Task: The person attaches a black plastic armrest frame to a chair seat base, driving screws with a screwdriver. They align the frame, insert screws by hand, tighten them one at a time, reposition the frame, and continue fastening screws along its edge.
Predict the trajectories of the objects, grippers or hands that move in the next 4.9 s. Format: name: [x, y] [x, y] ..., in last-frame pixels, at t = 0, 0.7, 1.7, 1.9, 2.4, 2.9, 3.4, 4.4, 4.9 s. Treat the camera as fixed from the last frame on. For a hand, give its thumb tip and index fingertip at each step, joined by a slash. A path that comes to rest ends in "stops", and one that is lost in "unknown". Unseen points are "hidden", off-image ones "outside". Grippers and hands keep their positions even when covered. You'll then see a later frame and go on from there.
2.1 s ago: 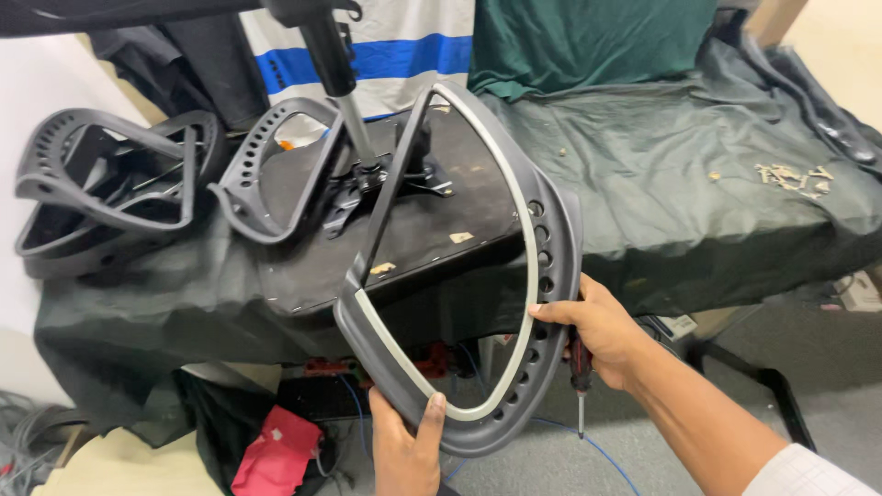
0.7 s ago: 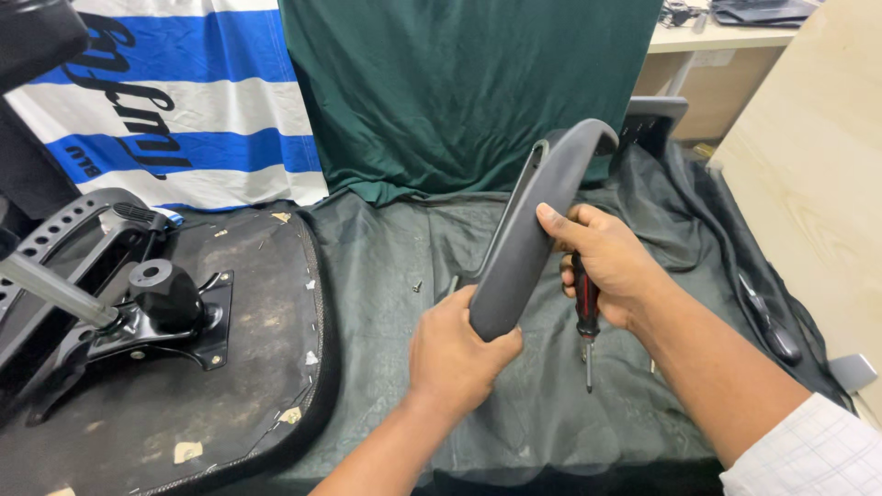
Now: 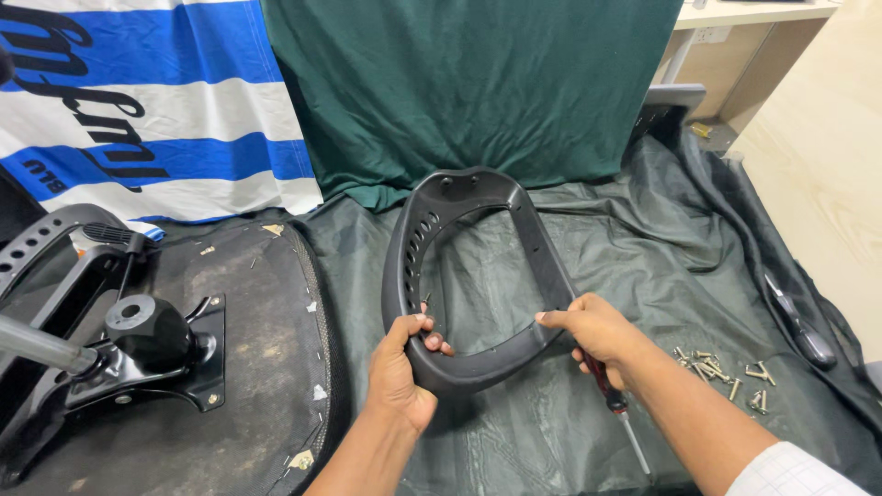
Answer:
black plastic armrest frame: [475, 276] [483, 290] [483, 301] stops
red and black screwdriver: [613, 398] [543, 447] [529, 459] [529, 464] [542, 465] [564, 420] [580, 374] [597, 371] [595, 378]
left hand: [422, 317]/[420, 308] [418, 335]/[424, 336] [447, 374]/[397, 336] [489, 370]/[491, 356] [508, 378]/[497, 380] [511, 378]/[488, 377] [572, 355]/[560, 388] [618, 387]/[607, 382] [623, 389]/[613, 392]
right hand: [539, 315]/[572, 320] [529, 340]/[531, 363] [519, 364]/[535, 382] [515, 374]/[534, 391] [523, 372]/[532, 391] [564, 335]/[563, 339] [606, 308]/[605, 313] [702, 352]/[696, 345] [683, 354]/[680, 346]

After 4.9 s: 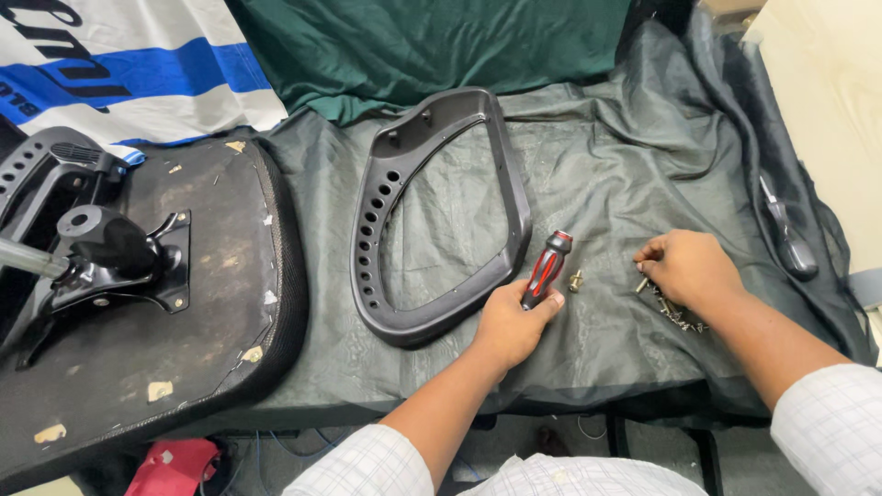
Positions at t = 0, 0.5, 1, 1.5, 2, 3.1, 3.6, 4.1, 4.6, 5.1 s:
red and black screwdriver: [536, 289] [458, 266] [439, 262] [458, 222] [461, 241] [513, 187] [516, 189] [513, 178] [539, 177] [554, 194]
small metal screw: hidden [588, 244] [465, 255] [472, 236] hidden [423, 226] [426, 225] [436, 226] hidden hidden
left hand: [560, 300]/[554, 303] [483, 272]/[482, 277] [444, 271]/[435, 250] [459, 233]/[473, 245] [489, 261]/[492, 269] [411, 226]/[420, 224] [417, 228]/[426, 223] [428, 229]/[437, 228] [455, 250]/[463, 252] [471, 259]/[476, 257]
right hand: [644, 267]/[644, 259] [597, 245]/[594, 241] [471, 255]/[469, 251] [479, 238]/[477, 235] [504, 243]/[503, 225] [549, 172]/[583, 143] [555, 173]/[584, 148] [538, 160]/[578, 128] [564, 156]/[603, 122] [573, 179]/[608, 144]

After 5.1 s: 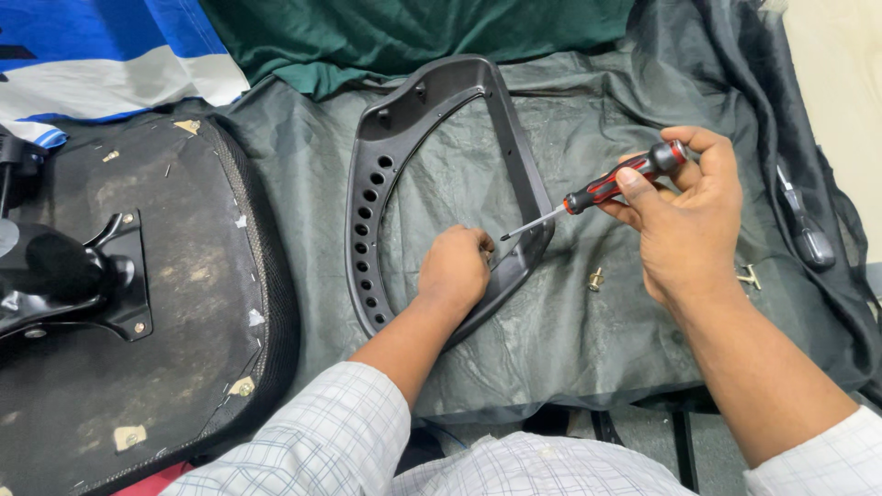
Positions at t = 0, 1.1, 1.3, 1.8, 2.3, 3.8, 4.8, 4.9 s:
red and black screwdriver: [597, 192] [591, 179] [588, 179] [598, 168] [600, 161] [608, 180] [600, 194] [590, 194]
small metal screw: hidden hidden [468, 232] [478, 210] [473, 194] [492, 180] [518, 252] [518, 254]
left hand: [486, 254]/[490, 252] [465, 242]/[467, 241] [465, 233]/[471, 230] [466, 204]/[467, 199] [463, 196]/[471, 197] [501, 250]/[488, 241] [519, 265]/[519, 266] [518, 265]/[517, 264]
right hand: [622, 175]/[667, 135] [625, 162]/[665, 117] [624, 161]/[665, 115] [639, 155]/[685, 109] [651, 151]/[697, 107] [657, 166]/[692, 160] [607, 179]/[645, 133] [594, 183]/[630, 136]

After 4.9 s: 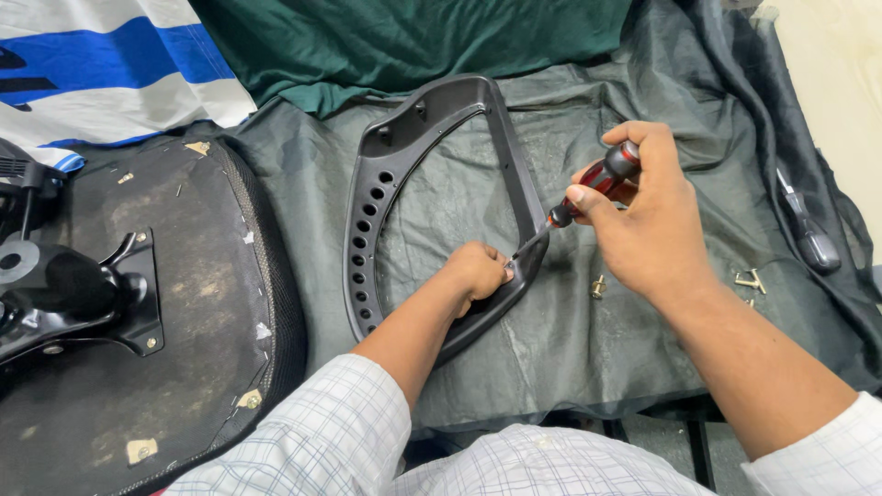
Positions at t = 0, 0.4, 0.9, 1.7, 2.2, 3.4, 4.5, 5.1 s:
red and black screwdriver: [575, 203] [557, 206] [547, 208] [511, 208] [514, 208] [511, 207] [516, 209] [529, 218]
right hand: [579, 192]/[612, 144] [551, 203]/[573, 152] [540, 204]/[558, 155] [502, 183]/[514, 154] [506, 187]/[517, 155] [514, 170]/[521, 156] [528, 180]/[523, 159] [524, 191]/[545, 175]

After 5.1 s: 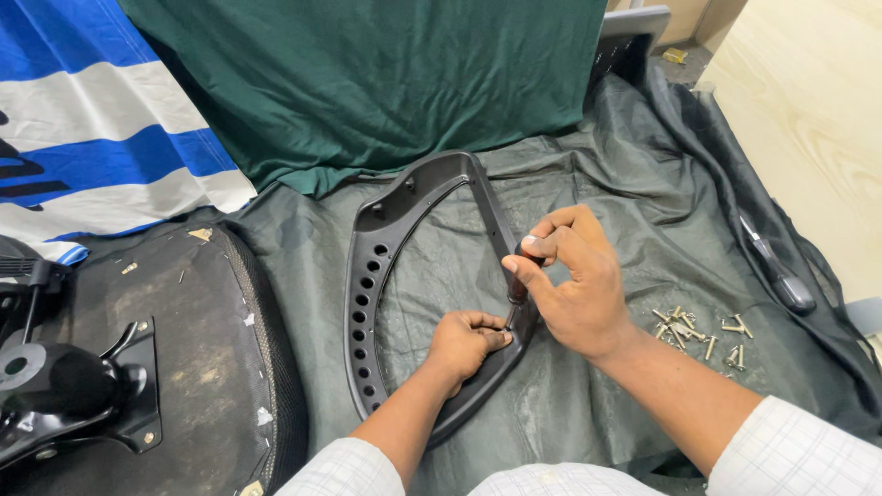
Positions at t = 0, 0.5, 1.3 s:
right hand: [511, 262]/[528, 247] [512, 249]/[522, 234] [512, 259]/[511, 222]

